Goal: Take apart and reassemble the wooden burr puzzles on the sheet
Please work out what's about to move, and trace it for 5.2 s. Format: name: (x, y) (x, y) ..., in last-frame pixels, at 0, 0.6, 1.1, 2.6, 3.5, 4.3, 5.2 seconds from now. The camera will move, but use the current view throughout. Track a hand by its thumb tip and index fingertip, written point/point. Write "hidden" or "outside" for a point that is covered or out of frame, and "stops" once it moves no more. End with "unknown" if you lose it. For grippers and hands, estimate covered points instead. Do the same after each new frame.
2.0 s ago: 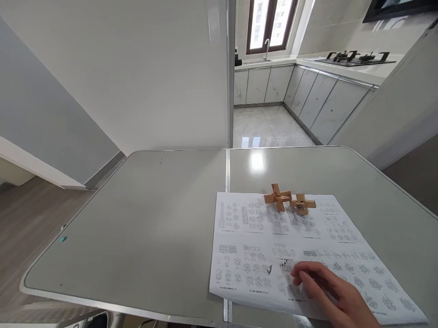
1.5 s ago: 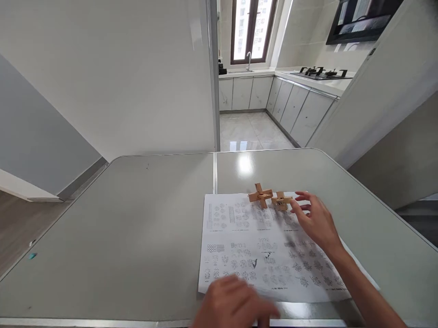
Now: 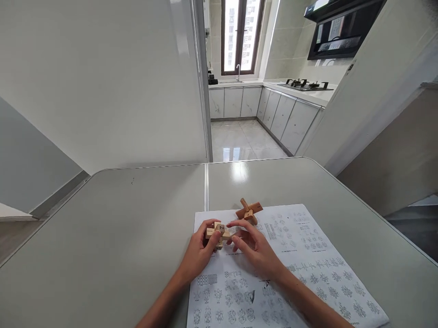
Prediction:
light wooden burr puzzle: (219, 234) (203, 224) (212, 224) (215, 222) (226, 232) (227, 234) (227, 235)
brown wooden cross puzzle: (248, 211) (248, 211) (248, 211) (280, 205) stops
printed instruction sheet: (267, 264) (252, 263) (249, 261) stops
left hand: (221, 231)/(222, 226) (208, 218)/(207, 221) (214, 214)/(218, 216) (215, 218)/(215, 209) (229, 234)/(226, 216) (236, 251)/(230, 219) (235, 244)/(231, 232)
right hand: (233, 237)/(229, 229) (233, 245)/(232, 245) (230, 241)/(224, 226) (266, 212)/(273, 196) (230, 244)/(229, 245) (236, 236)/(233, 242) (236, 242)/(244, 254)

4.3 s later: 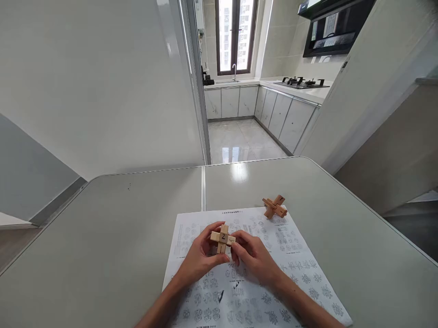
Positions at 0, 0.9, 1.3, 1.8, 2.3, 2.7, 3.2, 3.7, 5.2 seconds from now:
light wooden burr puzzle: (223, 240) (223, 241) (223, 242) (223, 249) (223, 249) (226, 250) (226, 248) (224, 247) (226, 240)
left hand: (231, 257)/(226, 224) (230, 251)/(227, 237) (226, 244)/(226, 244) (218, 239)/(222, 253) (219, 236)/(223, 255) (229, 245)/(229, 251) (227, 242)/(229, 246) (227, 241)/(226, 245) (238, 258)/(226, 230)
right hand: (231, 242)/(228, 247) (232, 248)/(240, 259) (231, 250)/(237, 259) (230, 252)/(228, 250) (230, 255)/(228, 245) (225, 265)/(221, 236) (228, 259)/(223, 235) (230, 257)/(224, 235) (234, 238)/(230, 236)

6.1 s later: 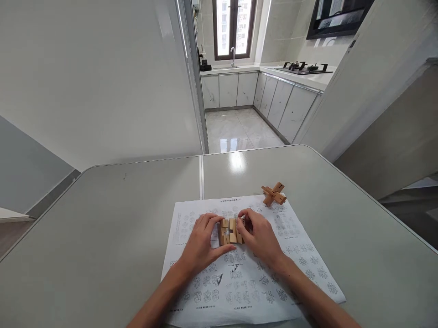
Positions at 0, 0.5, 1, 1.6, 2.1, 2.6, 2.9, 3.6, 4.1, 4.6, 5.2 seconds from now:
light wooden burr puzzle: (231, 231) (229, 231) (224, 234) (189, 211) (181, 210) stops
brown wooden cross puzzle: (274, 194) (274, 194) (274, 194) (274, 194) (274, 194) (274, 194) (274, 193) (234, 214) (223, 230) (220, 234) (219, 233)
left hand: (235, 248)/(227, 221) (234, 248)/(228, 220) (233, 247)/(227, 221) (198, 211)/(188, 200) (191, 208)/(178, 197) (216, 231)/(221, 230) (217, 232)/(221, 231) (219, 231)/(218, 217) (228, 252)/(222, 210) (229, 261)/(223, 215) (227, 253)/(221, 215)
right hand: (238, 219)/(239, 222) (236, 219)/(236, 220) (234, 226)/(227, 224) (234, 227)/(228, 223) (234, 227)/(227, 226) (274, 193)/(261, 202) (285, 192)/(276, 199) (235, 221)/(238, 235) (231, 231)/(242, 247) (232, 228)/(238, 243) (232, 227)/(238, 242)

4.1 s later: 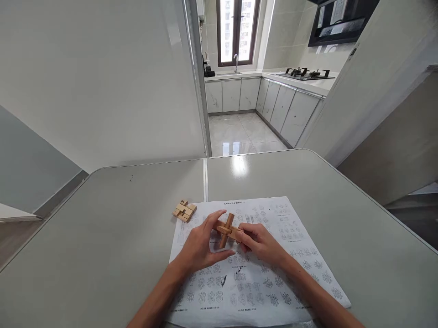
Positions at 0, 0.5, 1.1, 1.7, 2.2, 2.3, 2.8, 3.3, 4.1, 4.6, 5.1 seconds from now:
right hand: (235, 231)/(246, 248) (237, 229)/(242, 244) (237, 228)/(242, 243) (236, 229)/(234, 239) (234, 233)/(229, 237) (235, 232)/(230, 235) (235, 232)/(230, 236) (235, 233)/(230, 222) (237, 228)/(242, 238) (234, 232)/(241, 242) (234, 232)/(240, 242)

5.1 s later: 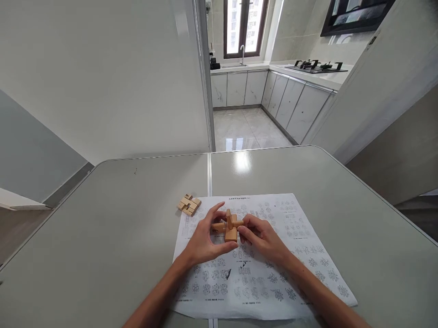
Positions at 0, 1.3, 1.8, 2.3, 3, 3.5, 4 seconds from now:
brown slotted wooden piece: hidden (212, 212) (211, 217) (208, 214) (202, 209) stops
brown slotted wooden piece: hidden (236, 218) (236, 222) (236, 222) (223, 225) (222, 221) (200, 202)
brown notched wooden piece: hidden (229, 218) (232, 228) (231, 227) (235, 222) (235, 226) (251, 201)
left hand: (238, 246)/(226, 203) (215, 221)/(212, 200) (216, 218)/(214, 205) (213, 215)/(219, 207) (229, 225)/(227, 225) (233, 228)/(230, 228) (204, 206)/(206, 212)
right hand: (239, 226)/(245, 236) (243, 216)/(245, 226) (243, 217)/(244, 228) (243, 216)/(243, 227) (245, 218)/(245, 226) (236, 230)/(235, 235) (261, 205)/(263, 218)

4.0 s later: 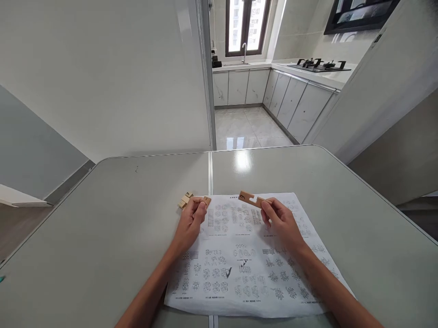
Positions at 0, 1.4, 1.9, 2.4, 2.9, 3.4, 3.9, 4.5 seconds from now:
brown slotted wooden piece: (201, 200) hidden hidden (206, 216) stops
brown notched wooden piece: (252, 200) (228, 222) (222, 219) (216, 216) stops
left hand: (205, 204)/(207, 210) (232, 230)/(236, 216) (221, 218)/(228, 213) (234, 241)/(239, 241) stops
right hand: (261, 203)/(263, 216) (242, 224)/(230, 212) (242, 224)/(233, 221) (242, 224)/(236, 227) stops

